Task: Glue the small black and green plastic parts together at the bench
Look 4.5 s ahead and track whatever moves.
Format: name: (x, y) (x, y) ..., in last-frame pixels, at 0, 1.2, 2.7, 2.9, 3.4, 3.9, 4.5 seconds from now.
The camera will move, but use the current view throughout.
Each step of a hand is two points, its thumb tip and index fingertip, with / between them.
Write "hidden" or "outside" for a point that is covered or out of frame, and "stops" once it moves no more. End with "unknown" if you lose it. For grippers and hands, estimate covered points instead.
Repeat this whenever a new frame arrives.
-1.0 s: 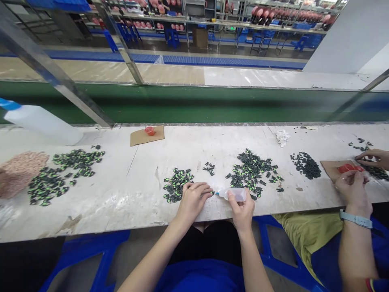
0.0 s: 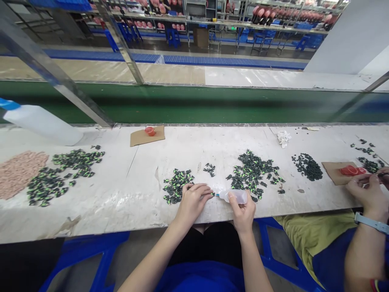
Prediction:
small clear glue bottle with blue tip: (235, 196) (225, 182) stops
small black and green plastic part: (213, 195) (211, 196) (215, 202) (215, 205) (215, 208) (217, 209) (223, 214)
tiny black plastic piece: hidden hidden (218, 201) (217, 203) (217, 208) (219, 210) (225, 214)
left hand: (211, 193)/(213, 192) (204, 170)/(208, 173) (210, 201)/(215, 202) (210, 204)/(217, 205) (212, 210)/(217, 208) (215, 212)/(217, 209) (220, 216)/(214, 216)
right hand: (229, 193)/(234, 199) (217, 188)/(232, 180) (217, 205)/(215, 199) (218, 207)/(216, 202) (219, 212)/(217, 202) (219, 213)/(219, 203) (224, 216)/(229, 215)

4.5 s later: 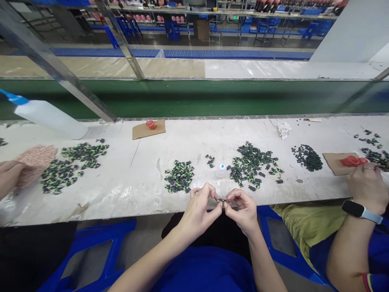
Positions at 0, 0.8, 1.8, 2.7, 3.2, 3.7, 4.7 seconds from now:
small clear glue bottle with blue tip: (222, 170) (222, 170) (239, 179) (231, 187) (232, 189) (233, 188) (219, 174)
left hand: (218, 203)/(213, 202) (186, 189)/(190, 190) (209, 189)/(212, 184) (209, 190)/(208, 175) (210, 189)/(208, 175) (209, 189)/(208, 176) (203, 163)/(209, 160)
right hand: (223, 203)/(227, 202) (222, 177)/(228, 167) (238, 179)/(238, 178) (226, 187)/(230, 193) (226, 188)/(230, 193) (227, 187)/(230, 193) (218, 184)/(233, 171)

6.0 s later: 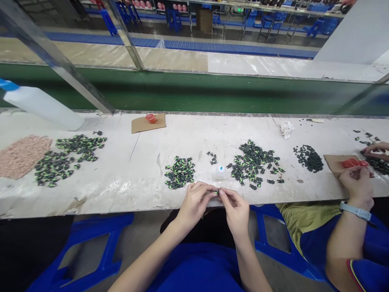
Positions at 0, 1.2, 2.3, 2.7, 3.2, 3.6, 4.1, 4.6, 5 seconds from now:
small clear glue bottle with blue tip: (221, 172) (221, 172) (221, 172) (221, 172) (226, 177) (246, 189) (247, 190) (242, 191) (239, 190)
small black and green plastic part: (218, 192) (224, 199) (225, 199) hidden hidden hidden hidden hidden hidden
left hand: (213, 190)/(217, 191) (219, 200)/(224, 199) (220, 198)/(228, 199) (192, 170)/(195, 169) (201, 167)/(205, 171) (211, 187)/(215, 185) (213, 193)/(215, 188) (215, 191)/(216, 193) (215, 191)/(216, 194)
right hand: (220, 192)/(217, 190) (226, 202)/(224, 200) (226, 200)/(228, 190) (258, 175)/(266, 171) (219, 179)/(225, 175) (242, 189)/(244, 184) (245, 187)/(244, 186) (240, 187)/(241, 190) (236, 187)/(239, 196)

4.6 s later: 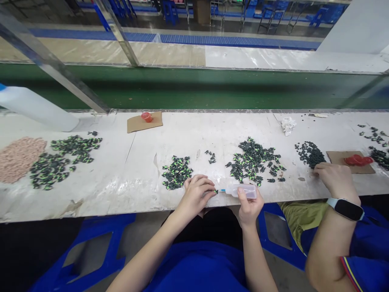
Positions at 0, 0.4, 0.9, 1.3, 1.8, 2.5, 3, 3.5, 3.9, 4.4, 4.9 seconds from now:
small clear glue bottle with blue tip: (241, 191) (238, 190) (239, 190) (238, 191) (236, 175) (220, 170) stops
small black and green plastic part: (216, 191) (217, 191) (216, 191) (216, 190) (212, 188) (211, 189) (211, 188) (215, 190) (216, 192) (219, 198) (223, 199)
tiny black plastic piece: hidden hidden hidden hidden hidden hidden (221, 188) (217, 189) (217, 192) (220, 197) (224, 199)
left hand: (214, 191)/(215, 192) (214, 190)/(215, 193) (214, 190)/(215, 194) (214, 191)/(215, 194) (208, 184)/(209, 185) (205, 168)/(209, 168) (209, 188)/(212, 185) (209, 189)/(215, 191) (213, 194)/(216, 192) (216, 200)/(219, 199) (220, 202)/(222, 200)
right hand: (239, 187)/(240, 190) (235, 187)/(239, 196) (236, 187)/(239, 195) (235, 187)/(238, 195) (230, 181)/(242, 179) (221, 184)/(229, 175) (222, 189)/(220, 185) (218, 192)/(215, 190) (218, 195)/(215, 193) (221, 201)/(223, 194) (223, 202)/(222, 196)

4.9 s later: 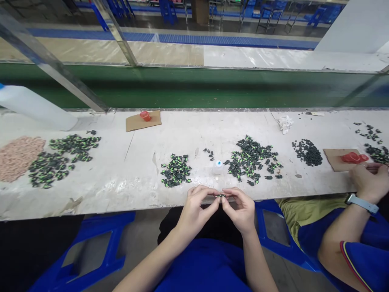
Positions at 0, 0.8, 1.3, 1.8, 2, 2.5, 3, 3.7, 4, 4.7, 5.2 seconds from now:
small clear glue bottle with blue tip: (218, 167) (218, 167) (241, 181) (235, 187) (233, 186) (233, 185) (233, 185) (233, 185) (242, 181) (219, 166) (219, 166)
left hand: (218, 198)/(220, 196) (185, 179)/(197, 181) (211, 185)/(210, 188) (208, 187)/(210, 184) (209, 187)/(210, 185) (208, 187)/(209, 185) (209, 187)/(209, 185) (209, 187)/(209, 185) (209, 187)/(210, 185) (205, 151)/(209, 153) (214, 187)/(212, 189)
right hand: (221, 198)/(220, 193) (213, 171)/(219, 161) (237, 182)/(239, 176) (231, 184)/(231, 187) (230, 183)/(229, 187) (230, 181)/(229, 186) (231, 181)/(230, 187) (230, 181)/(230, 188) (240, 180)/(240, 179) (215, 176)/(231, 162) (215, 186)/(214, 187)

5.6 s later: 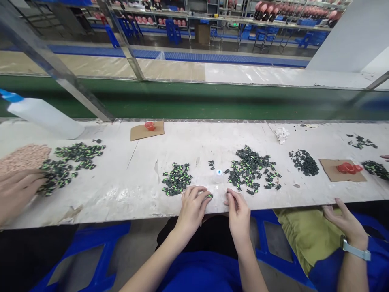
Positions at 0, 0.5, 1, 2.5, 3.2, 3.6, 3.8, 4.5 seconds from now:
small clear glue bottle with blue tip: (219, 175) (219, 175) (219, 175) (219, 175) (219, 175) (231, 183) (241, 187) (233, 192)
small black and green plastic part: (210, 195) (212, 198) (216, 200) (222, 207) hidden hidden hidden hidden
tiny black plastic piece: (227, 192) (215, 196) (217, 199) (224, 207) hidden hidden hidden hidden
left hand: (208, 197)/(212, 194) (208, 197)/(213, 197) (212, 201)/(217, 199) (219, 206)/(228, 208) (191, 174)/(193, 179) (206, 187)/(210, 185) (208, 192)/(212, 181) (208, 190)/(208, 176)
right hand: (229, 194)/(225, 191) (216, 200)/(212, 197) (218, 202)/(216, 202) (220, 209)/(225, 208) (219, 179)/(227, 169) (224, 186)/(232, 183) (237, 188)/(240, 185) (231, 189)/(233, 194)

